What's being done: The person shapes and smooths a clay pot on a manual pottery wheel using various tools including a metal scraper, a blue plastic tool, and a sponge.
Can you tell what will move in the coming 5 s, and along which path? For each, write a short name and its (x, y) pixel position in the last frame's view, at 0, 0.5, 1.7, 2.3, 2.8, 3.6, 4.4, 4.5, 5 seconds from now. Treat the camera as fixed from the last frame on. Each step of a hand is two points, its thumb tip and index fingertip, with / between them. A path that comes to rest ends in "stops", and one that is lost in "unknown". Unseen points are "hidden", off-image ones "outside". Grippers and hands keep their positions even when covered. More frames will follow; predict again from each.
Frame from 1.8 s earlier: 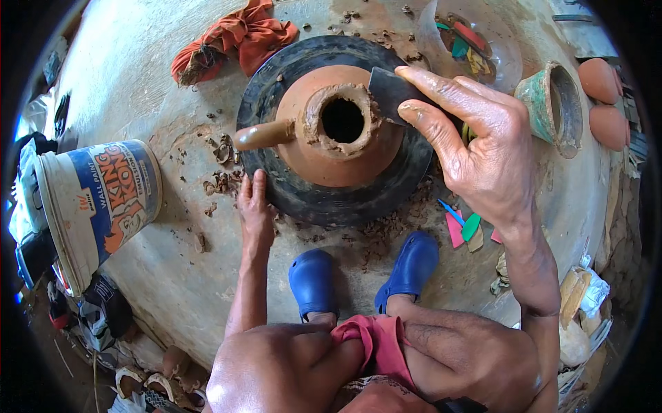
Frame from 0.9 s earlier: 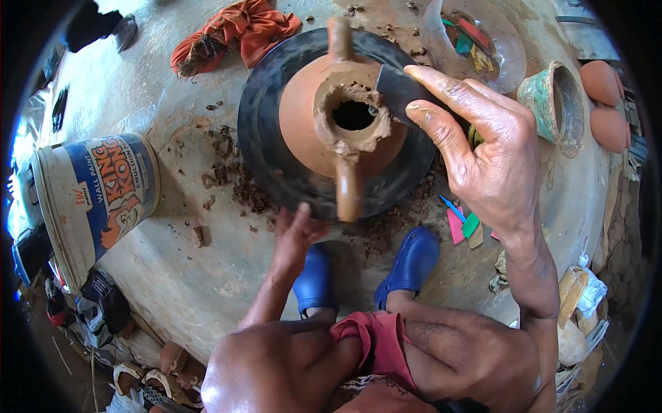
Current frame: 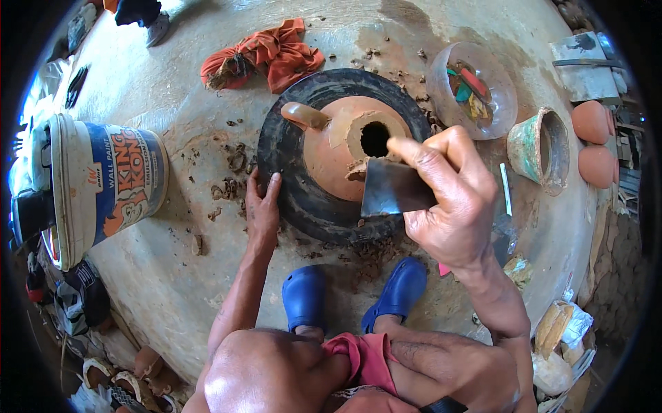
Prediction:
metal scraper with yellow handle: (414, 189) (504, 211) (401, 155) (399, 143) (378, 150) (365, 157) (352, 164) (345, 167) (405, 174)
left hand: (275, 173)/(260, 165) (323, 227)/(312, 215) (277, 181)/(266, 180) (290, 202)/(287, 198) (332, 237)/(331, 232) (315, 225)/(315, 220) (294, 208)/(295, 203) (295, 209)/(297, 205) (293, 207)/(294, 201)
right hand: (402, 185)/(397, 144) (507, 217)/(518, 188) (414, 197)/(418, 149) (428, 190)/(431, 138) (426, 195)/(413, 153) (424, 204)/(421, 158) (414, 209)/(409, 159) (413, 209)/(401, 167) (442, 205)/(441, 162)

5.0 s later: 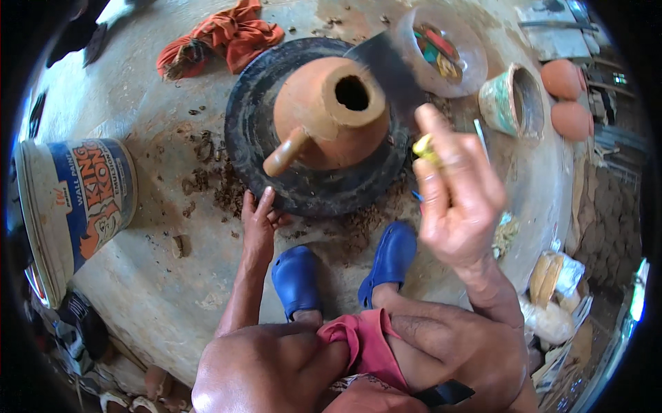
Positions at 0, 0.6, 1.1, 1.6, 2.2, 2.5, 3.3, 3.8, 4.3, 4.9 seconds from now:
black pottery wheel: (317, 127) (312, 126) (298, 128) (315, 127) (297, 129) (308, 125) (365, 155) stops
metal scraper with yellow handle: (405, 101) (490, 229) (423, 238) (420, 230) (429, 240) stops
thin blue plastic tool: (417, 195) (417, 195) (417, 195) (417, 195) (408, 200) (432, 198) (329, 174) (293, 161) (285, 170) (298, 165)
left hand: (267, 187)/(267, 182) (225, 134)/(218, 123) (207, 131)/(196, 112) (224, 106)/(220, 94) (202, 134)/(203, 115) (217, 137)/(203, 112) (274, 175)/(243, 147) (267, 174)/(251, 148) (251, 165)/(237, 138) (250, 166)/(243, 133)
right hand: (430, 155)/(424, 108) (481, 233)/(476, 212) (419, 248)/(416, 233) (419, 236)/(418, 225) (417, 207)/(418, 202) (426, 199)/(430, 197) (332, 195)/(336, 180) (307, 197)/(314, 187) (299, 184)/(298, 177) (318, 170)/(312, 168)

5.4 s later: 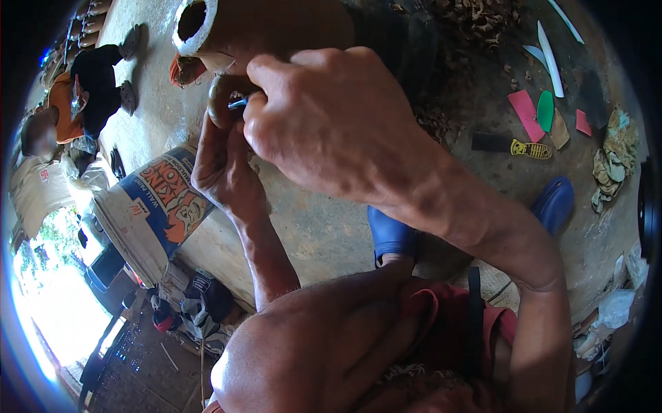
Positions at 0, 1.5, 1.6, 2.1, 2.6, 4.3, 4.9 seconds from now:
two-handled clay pot: (271, 29) (273, 39) (304, 33) (269, 30) (268, 32) (272, 30) (273, 34)
black pottery wheel: (346, 46) (338, 57) (360, 60) (331, 48) stops
thin blue plastic tool: (244, 102) (386, 106) (421, 100) (420, 50) (295, 102) (229, 111) (260, 96)
left hand: (243, 123)/(216, 100) (267, 114)/(257, 113) (288, 106)/(275, 99) (243, 97)/(233, 88) (240, 100)/(231, 88) (217, 128)/(197, 108) (200, 112)/(209, 86)
right hand: (265, 129)/(275, 121) (399, 117)/(387, 101) (433, 111)/(426, 99) (440, 69)/(416, 35) (299, 135)/(295, 107) (270, 134)/(274, 124) (302, 114)/(288, 96)

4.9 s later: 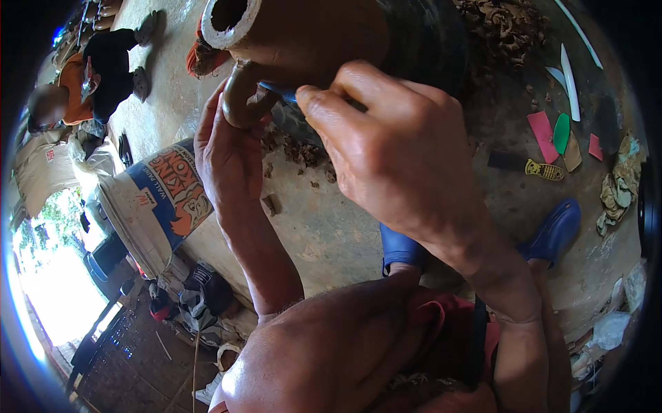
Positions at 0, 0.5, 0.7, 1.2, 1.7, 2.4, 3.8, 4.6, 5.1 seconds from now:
black pottery wheel: (367, 57) (367, 57) (367, 57) (388, 36) (354, 52) (343, 53) hidden hidden hidden
thin blue plastic tool: (291, 97) (332, 114) (514, 72) (589, 133) (594, 133) (588, 140) stops
small red plastic rib: (596, 148) (596, 148) (596, 148) (596, 148) (596, 148) (596, 148) (587, 136) hidden (562, 14)
left hand: (220, 106)/(230, 80) (205, 108)/(207, 90) (249, 113)/(246, 102) (294, 100)/(281, 94) (246, 100)/(244, 101) (251, 100)/(246, 102) unknown
right hand: (332, 119)/(320, 99) (354, 112)/(336, 95) (521, 102)/(520, 81) (582, 143)/(586, 137) (586, 146)/(592, 143) (550, 129)/(563, 125) (585, 160)/(592, 142) unknown

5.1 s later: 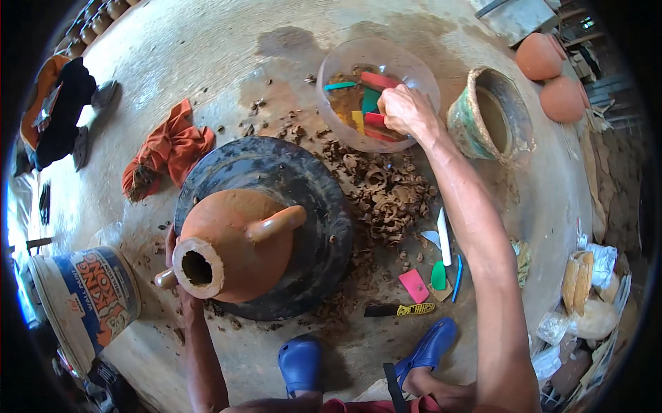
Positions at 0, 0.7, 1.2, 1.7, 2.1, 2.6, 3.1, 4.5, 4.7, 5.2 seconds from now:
two-handled clay pot: (234, 246) (234, 246) hidden hidden hidden (215, 214) (235, 215) (219, 210) (215, 206) (213, 206)
black pottery wheel: hidden hidden hidden hidden hidden (267, 231) (255, 241) (265, 231) stops
small red plastic rib: (444, 216) (317, 211) (306, 246) (298, 221) (309, 266) (308, 232) (298, 223) (304, 261) (305, 259) (314, 265)
right hand: (395, 116)/(387, 113) (309, 197)/(305, 186) (307, 244)/(295, 225) (310, 211)/(298, 192) (307, 260)/(299, 241) (314, 217)/(315, 200) (305, 206)/(305, 182) (319, 243)/(301, 220) (316, 242)/(300, 221) (315, 245)/(305, 225)

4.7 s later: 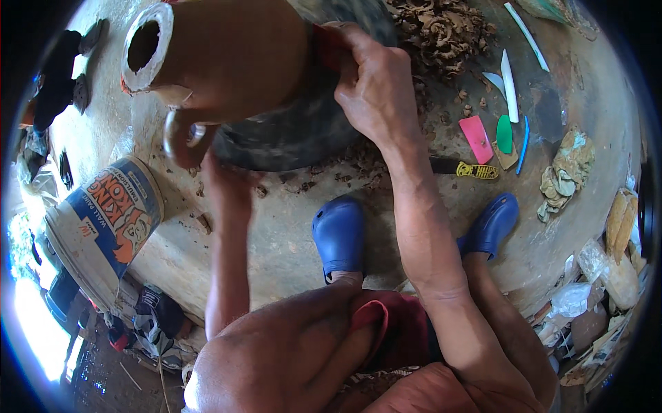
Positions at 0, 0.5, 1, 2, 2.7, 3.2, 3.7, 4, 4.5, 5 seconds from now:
two-handled clay pot: (222, 55) (220, 56) (220, 52) (217, 54) (205, 57) (204, 49) (205, 50) (193, 59) (196, 62) (200, 59)
black pottery wheel: (288, 68) (290, 70) (292, 69) (288, 71) (278, 72) (280, 65) (278, 69) (270, 71) (269, 71) (279, 72)
small red plastic rib: (328, 45) (338, 47) (333, 46) (330, 52) (312, 61) (315, 50) (313, 55) (297, 68) (310, 8) (305, 59)
left hand: (214, 138)/(232, 124) (237, 148)/(257, 139) (275, 152)/(295, 150) (283, 156)/(299, 158) (198, 129)/(224, 113) (206, 131)/(233, 117) (184, 121)/(201, 110) (184, 104)/(204, 94) (192, 88)/(190, 80) (188, 110)/(202, 102)
right hand: (351, 60)/(325, 31) (349, 60)/(332, 33) (346, 61)/(329, 35) (339, 71)/(325, 43) (329, 81)/(320, 50) (327, 75)/(316, 44) (326, 86)/(318, 54) (308, 104)/(310, 73) (342, 23)/(328, 6) (317, 88)/(311, 59)

